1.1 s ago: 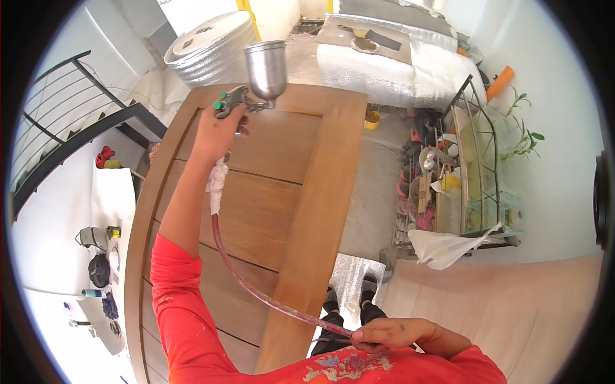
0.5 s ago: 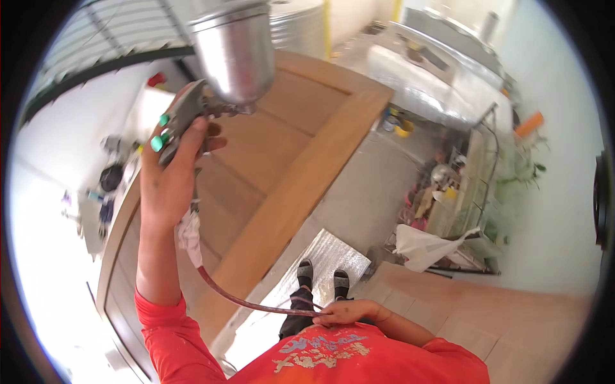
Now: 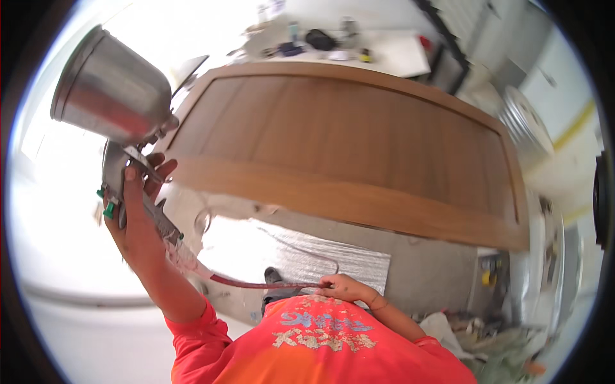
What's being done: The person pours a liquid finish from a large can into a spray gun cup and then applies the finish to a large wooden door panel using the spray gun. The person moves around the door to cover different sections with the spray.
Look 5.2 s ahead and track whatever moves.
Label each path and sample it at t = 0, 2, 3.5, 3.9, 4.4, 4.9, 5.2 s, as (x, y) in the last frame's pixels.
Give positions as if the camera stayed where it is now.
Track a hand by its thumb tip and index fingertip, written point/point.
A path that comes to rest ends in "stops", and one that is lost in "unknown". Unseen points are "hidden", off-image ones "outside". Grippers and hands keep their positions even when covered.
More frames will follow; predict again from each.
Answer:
silver spray gun with cup: (125, 139) (84, 108) (123, 118) (152, 117) (161, 140) (134, 138) (110, 120)
dark red air hose: (269, 286) (139, 204) (104, 153) (124, 165) (129, 192) (124, 208) (213, 251)
left hand: (130, 166)/(136, 155) (81, 114)/(87, 111) (125, 139)/(124, 120) (154, 169)/(158, 146) (181, 200)/(174, 189) (170, 224)/(169, 210) (197, 261)/(198, 267)
right hand: (316, 293)/(322, 292) (163, 225)/(165, 224) (103, 153)/(134, 124) (120, 150)/(162, 110) (140, 177)/(145, 136) (112, 165)/(122, 136) (106, 137)/(116, 109)

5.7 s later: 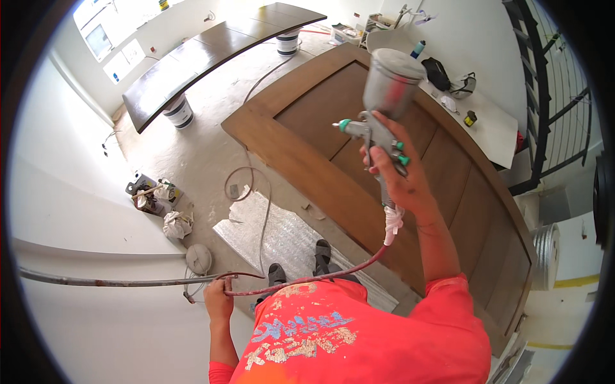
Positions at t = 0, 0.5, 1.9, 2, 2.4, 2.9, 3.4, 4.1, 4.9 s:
silver spray gun with cup: (382, 120) (341, 92) (365, 72) (347, 80) (276, 64) outside outside outside outside
dark red air hose: (293, 283) (339, 282) (354, 277) (346, 286) (263, 316) (171, 212) (129, 98) (194, 8) outside
left hand: (230, 280)/(227, 290) (268, 282)/(264, 297) (292, 282)/(278, 289) (279, 287)/(266, 294) (184, 284)/(181, 293) (104, 141)/(111, 147) (129, 33)/(138, 28) outside outside
right hand: (377, 150)/(374, 117) (349, 116)/(339, 98) (364, 92)/(359, 77) (351, 102)/(344, 85) (277, 87)/(274, 63) outside outside outside outside

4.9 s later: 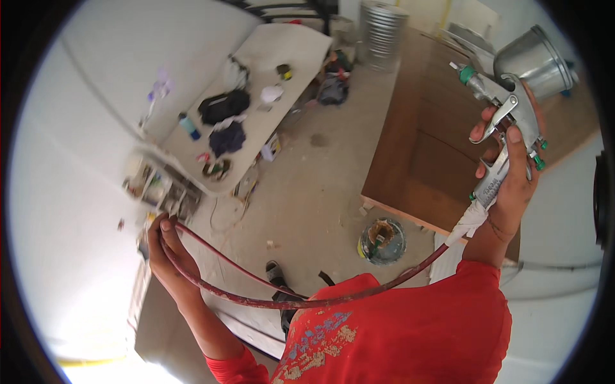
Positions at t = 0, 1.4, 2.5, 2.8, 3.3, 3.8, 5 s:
silver spray gun with cup: (517, 101) (397, 5) (446, 28) (455, 36) (463, 47) (466, 53) (468, 59)
dark red air hose: (269, 304) (324, 67) (387, 57) (394, 61) (405, 62) (404, 66) (401, 72)
left hand: (162, 216)/(164, 209) (328, 4)/(328, 2) (370, 37)/(365, 39) (374, 47)/(370, 49) (385, 49)/(379, 52) (384, 51)/(380, 52) (381, 54)/(377, 54)
right hand: (514, 119)/(515, 87) (375, 9)/(387, 4) (440, 29)/(446, 29) (448, 36)/(454, 37) (457, 47)/(462, 48) (459, 54)/(465, 55) (462, 58)/(467, 61)

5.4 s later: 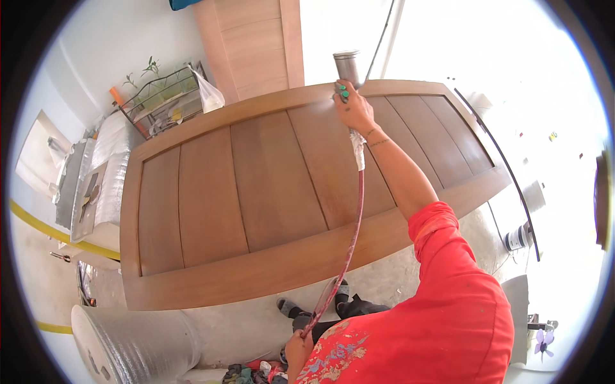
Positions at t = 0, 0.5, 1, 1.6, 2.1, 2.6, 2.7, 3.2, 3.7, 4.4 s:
silver spray gun with cup: (346, 79) (309, 86) (244, 94) (405, 79) (444, 84) (419, 78) (428, 79) (466, 83) (464, 83) (434, 88)
dark red air hose: (350, 259) (341, 267) (314, 274) (402, 237) (436, 226) (429, 230) (439, 225) (468, 198) (472, 198) (419, 255)
left hand: (308, 330)/(305, 337) (300, 334)/(298, 343) (305, 343)/(307, 349) (378, 302)/(370, 313) (416, 285)/(407, 295) (424, 295)/(416, 306) (431, 286)/(424, 296) (459, 248)/(453, 256) (457, 246)/(450, 257) (410, 311)/(402, 319)
right hand: (336, 98)/(340, 84) (302, 108)/(305, 94) (238, 115)/(238, 102) (400, 92)/(399, 82) (437, 96)/(437, 87) (418, 90)/(413, 80) (426, 90)/(421, 80) (463, 92)/(461, 85) (462, 96)/(461, 87) (432, 110)/(425, 95)

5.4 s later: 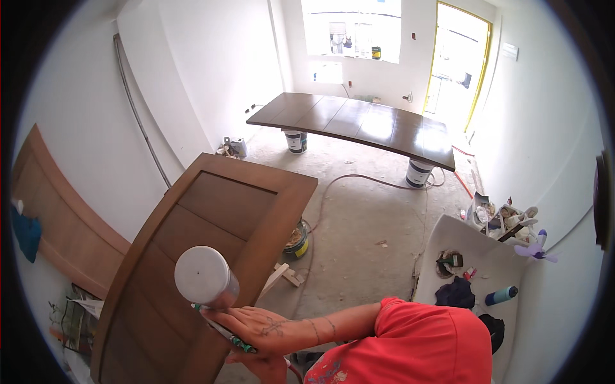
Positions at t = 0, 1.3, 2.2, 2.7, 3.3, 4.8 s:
silver spray gun with cup: (213, 298) (240, 312) (323, 233) (381, 166) (418, 116) (486, 91)
dark red air hose: (322, 197) (310, 212) (385, 179) (386, 134) (423, 140) (482, 107)
left hand: (262, 339)/(224, 331) (244, 336)/(225, 318) (327, 248)/(315, 236) (380, 175)/(370, 165) (419, 119)/(413, 115) (491, 91)/(481, 92)
right hand: (234, 360)/(207, 309) (356, 317)/(358, 310) (388, 291)/(391, 285) (423, 248)/(426, 249) (451, 208)/(453, 214) (476, 129)/(473, 129)

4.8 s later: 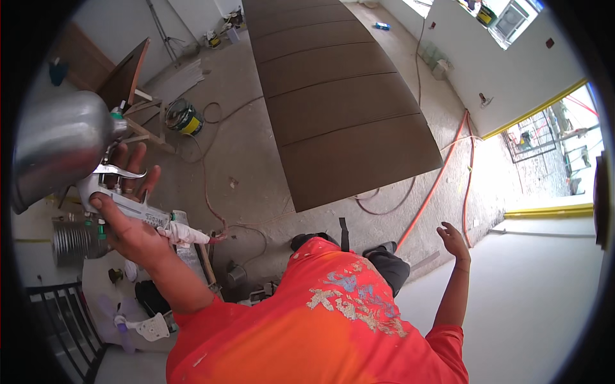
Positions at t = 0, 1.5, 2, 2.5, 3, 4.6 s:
silver spray gun with cup: (91, 173) (569, 114) (575, 147) (577, 179) (576, 208) hidden
dark red air hose: (207, 197) (537, 169) (544, 161) (523, 162) (532, 180) (200, 330)
black phone: hidden (566, 121) (566, 121) (570, 164) (559, 188) (199, 215)
left hand: (90, 195)/(103, 154) (568, 149)/(556, 144) (576, 150)/(570, 145) (570, 167)/(563, 163) (579, 217)/(570, 229) unknown
right hand: (439, 230)/(443, 224) (560, 180)/(553, 181) (563, 157)/(559, 158) (559, 158)/(557, 162) (551, 187)/(544, 192) (202, 220)/(191, 211)

